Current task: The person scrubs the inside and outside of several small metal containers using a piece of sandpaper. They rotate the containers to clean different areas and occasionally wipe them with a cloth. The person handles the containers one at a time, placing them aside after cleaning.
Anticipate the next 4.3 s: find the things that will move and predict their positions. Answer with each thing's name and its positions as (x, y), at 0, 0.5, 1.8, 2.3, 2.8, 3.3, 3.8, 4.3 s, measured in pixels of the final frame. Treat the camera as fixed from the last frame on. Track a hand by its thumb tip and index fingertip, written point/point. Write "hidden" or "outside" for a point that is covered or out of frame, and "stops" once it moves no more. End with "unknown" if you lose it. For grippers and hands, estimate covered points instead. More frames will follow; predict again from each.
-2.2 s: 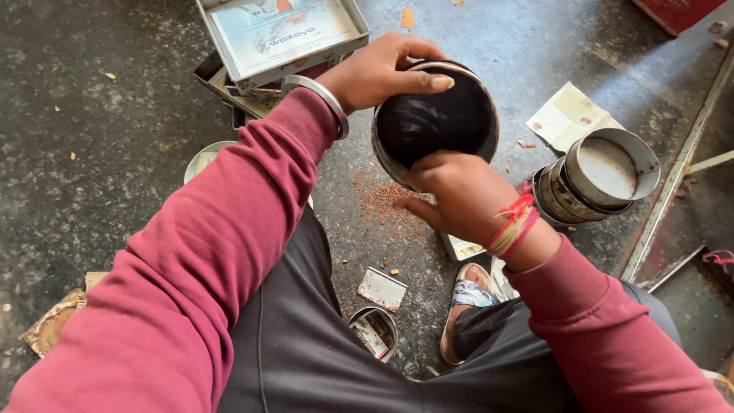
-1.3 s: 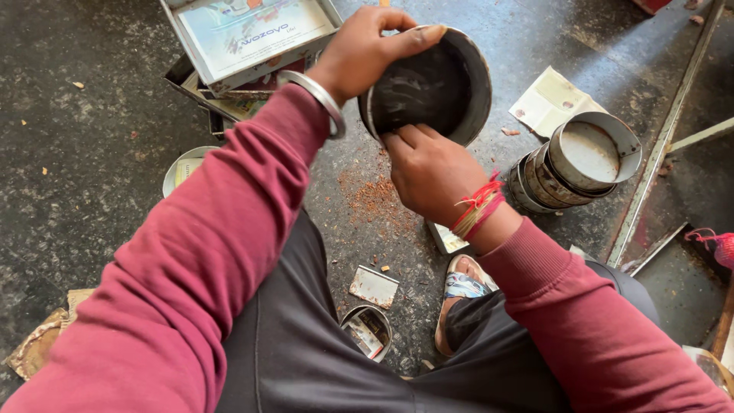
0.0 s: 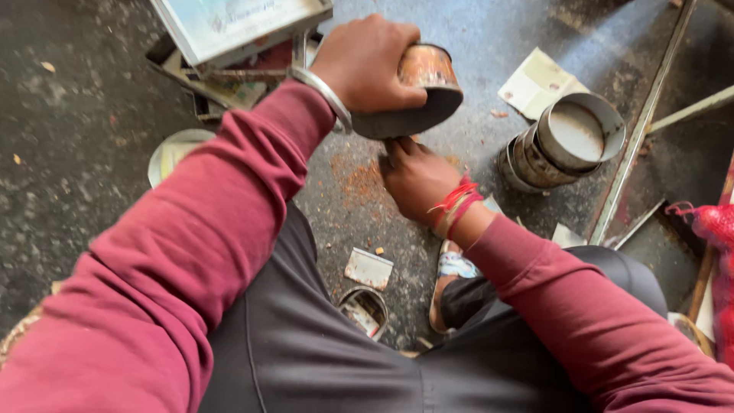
rusty orange round tin: (411, 94) (410, 105) (420, 102) (444, 115) (418, 115) (427, 110) (429, 115) (427, 136)
white paper sheet with yellow mark: hidden (523, 263) (523, 263) (523, 263) (523, 263) (523, 263) (525, 244) (522, 240)
left hand: (420, 89)/(405, 52) (421, 89)/(392, 71) (430, 91)/(408, 70) (459, 103)/(444, 87) (432, 115)/(422, 84) (432, 117)/(418, 87) (427, 134)/(409, 100) (436, 134)/(408, 108)
right hand: (380, 175)/(382, 141) (478, 172)/(468, 184) (448, 187)/(440, 177) (491, 185)/(488, 175) (493, 214)/(504, 203) (476, 222)/(492, 206) (494, 212)/(520, 235) (501, 216)/(526, 232)

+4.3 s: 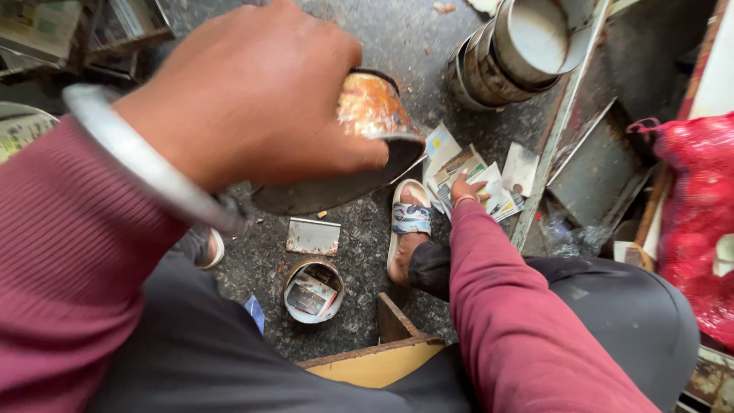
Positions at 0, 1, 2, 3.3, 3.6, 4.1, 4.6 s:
rusty orange round tin: (350, 143) hidden hidden (293, 228) (315, 246) outside outside
white paper sheet with yellow mark: (486, 186) outside (396, 80) (336, 157) (337, 232) (17, 151) outside
left hand: (364, 143)/(314, 91) outside/(318, 4) outside/(351, 26) (355, 25)/(350, 77) (325, 233)/(275, 123) (288, 248)/(293, 232) (309, 177)/(278, 127)
right hand: (465, 166)/(491, 180) (337, 220)/(381, 16) (319, 217)/(333, 96) (439, 123)/(422, 109) (379, 195)/(384, 173) (103, 137)/(132, 111) (293, 147)/(314, 134)

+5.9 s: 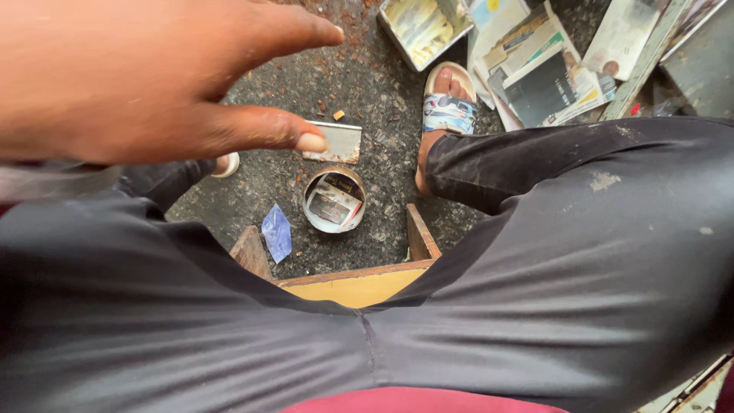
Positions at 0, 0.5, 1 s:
shallow grey round tin: hidden outside (328, 33)
left hand: (304, 137)/(317, 34) outside outside
right hand: (596, 55)/(604, 63) outside (347, 83)/(333, 53)

